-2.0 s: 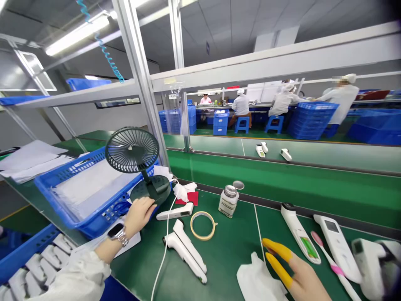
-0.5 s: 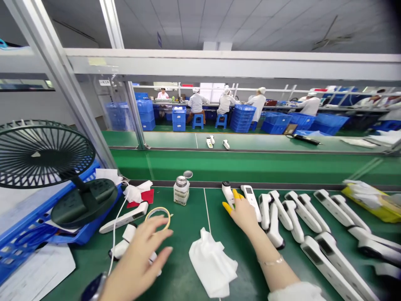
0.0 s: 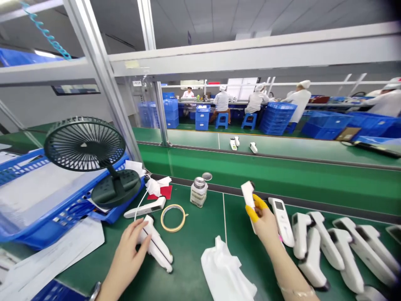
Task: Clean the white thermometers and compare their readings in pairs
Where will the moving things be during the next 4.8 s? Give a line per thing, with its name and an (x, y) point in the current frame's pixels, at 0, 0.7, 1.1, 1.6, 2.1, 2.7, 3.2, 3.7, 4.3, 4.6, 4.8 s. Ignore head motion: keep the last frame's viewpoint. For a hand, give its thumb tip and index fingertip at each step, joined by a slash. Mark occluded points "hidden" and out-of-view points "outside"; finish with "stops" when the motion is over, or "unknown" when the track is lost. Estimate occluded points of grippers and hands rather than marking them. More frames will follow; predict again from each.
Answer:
white infrared thermometer: (145, 208) (181, 207) (199, 237) (200, 243) (200, 244) (200, 243) (200, 243) (200, 243) (199, 243) (194, 242) (193, 240)
white infrared thermometer: (250, 203) (232, 245) (213, 239) (209, 231) (210, 228) (211, 226) (209, 222) (207, 222) (206, 220) (228, 219) (220, 219)
left hand: (148, 234)/(149, 222) (173, 192)/(176, 187) (199, 216)/(201, 209) (196, 216)/(199, 207) (196, 218)/(199, 208) (196, 216)/(200, 208) (197, 217)/(201, 209) (196, 217)/(200, 209) (196, 216)/(201, 210) (191, 213)/(201, 212) (189, 210)/(200, 209)
right hand: (249, 207)/(250, 198) (227, 235)/(222, 245) (217, 233)/(214, 233) (216, 231)/(214, 231) (220, 228)/(214, 233) (224, 226)/(214, 227) (224, 225)/(212, 228) (205, 241)/(208, 225) (214, 230)/(211, 223) (234, 230)/(237, 219) (223, 245)/(222, 234)

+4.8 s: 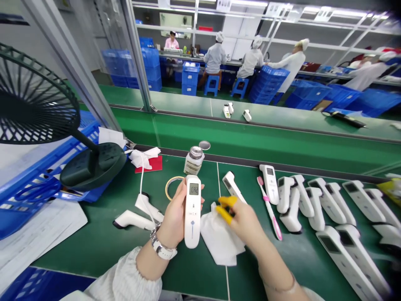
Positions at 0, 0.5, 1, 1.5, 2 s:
white cleaning cloth: (219, 237) (204, 223) (205, 219) (207, 222) (205, 226)
left hand: (187, 184)/(198, 181) (187, 186)/(193, 178) stops
right hand: (220, 211)/(219, 201) (201, 221)/(200, 218) (201, 218)/(201, 218) (201, 217)/(203, 218) (198, 220)/(204, 220)

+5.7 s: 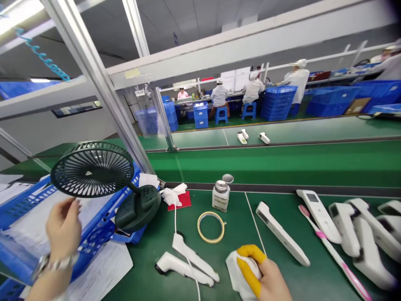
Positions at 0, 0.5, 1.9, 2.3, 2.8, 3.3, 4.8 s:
white infrared thermometer: (281, 233) (281, 233) (274, 240) (245, 256) (244, 260) (246, 251) (260, 248)
white infrared thermometer: (183, 269) (179, 275) (234, 261) (222, 259) (222, 251) (232, 256) (242, 246)
white cleaning cloth: (243, 272) (242, 283) (251, 233) stops
left hand: (91, 201)/(90, 197) (162, 266)/(159, 250) (230, 238)/(220, 213) (212, 219)/(216, 213) (210, 218)/(215, 212) (225, 224)/(229, 221) (244, 240)/(252, 233)
right hand: (237, 264)/(234, 262) (236, 274)/(232, 266) (273, 243)/(265, 234) (244, 268)/(240, 242) (240, 282)/(237, 253) (239, 276)/(240, 239) (251, 260)/(250, 237)

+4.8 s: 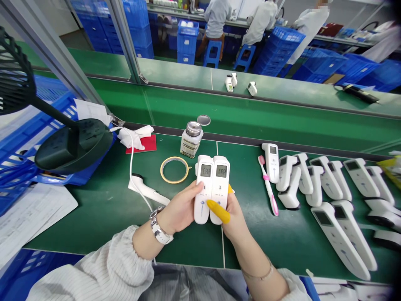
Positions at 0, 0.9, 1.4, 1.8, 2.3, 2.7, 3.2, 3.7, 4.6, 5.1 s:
left hand: (206, 183)/(216, 177) (214, 197)/(209, 175) (192, 171)/(209, 169) (195, 172)/(211, 169) (213, 194)/(209, 167) (196, 174)/(215, 171) (196, 173)/(211, 169) (212, 194)/(203, 165) (205, 190)/(203, 168) (210, 190)/(210, 170)
right hand: (209, 199)/(212, 180) (217, 198)/(214, 179) (227, 191)/(215, 180) (234, 188)/(214, 179) (238, 188)/(218, 175) (237, 187)/(217, 175) (229, 190)/(220, 178) (232, 190)/(224, 180) (220, 196)/(225, 176) (220, 196)/(225, 176)

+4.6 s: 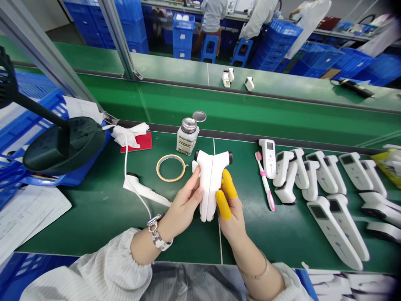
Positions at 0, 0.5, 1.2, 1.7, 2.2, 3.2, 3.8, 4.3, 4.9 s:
white infrared thermometer: (204, 184) (204, 184) (203, 187) (203, 187) (203, 186) (197, 191) (198, 186) (198, 190) (203, 199)
left hand: (202, 187)/(199, 166) (206, 187)/(207, 168) (206, 185)/(208, 167) (201, 181)/(208, 168) (202, 181)/(206, 166) (197, 178)/(205, 170) (198, 179)/(201, 164) (204, 183)/(205, 172) (218, 203)/(212, 178)
right hand: (217, 193)/(222, 173) (217, 193)/(221, 173) (228, 185)/(222, 179) (228, 181)/(220, 179) (228, 183)/(222, 174) (231, 181)/(217, 175) (220, 192)/(228, 168) (218, 195)/(218, 173) (219, 189)/(216, 175)

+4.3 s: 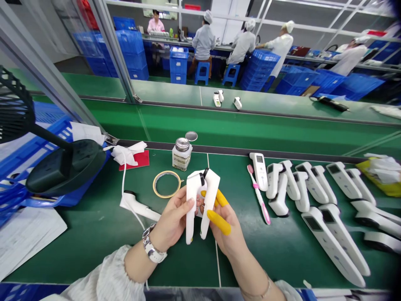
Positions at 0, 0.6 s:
white infrared thermometer: (209, 201) (207, 193)
white infrared thermometer: (191, 206) (196, 214)
left hand: (196, 199)/(197, 188) (210, 218)/(204, 193)

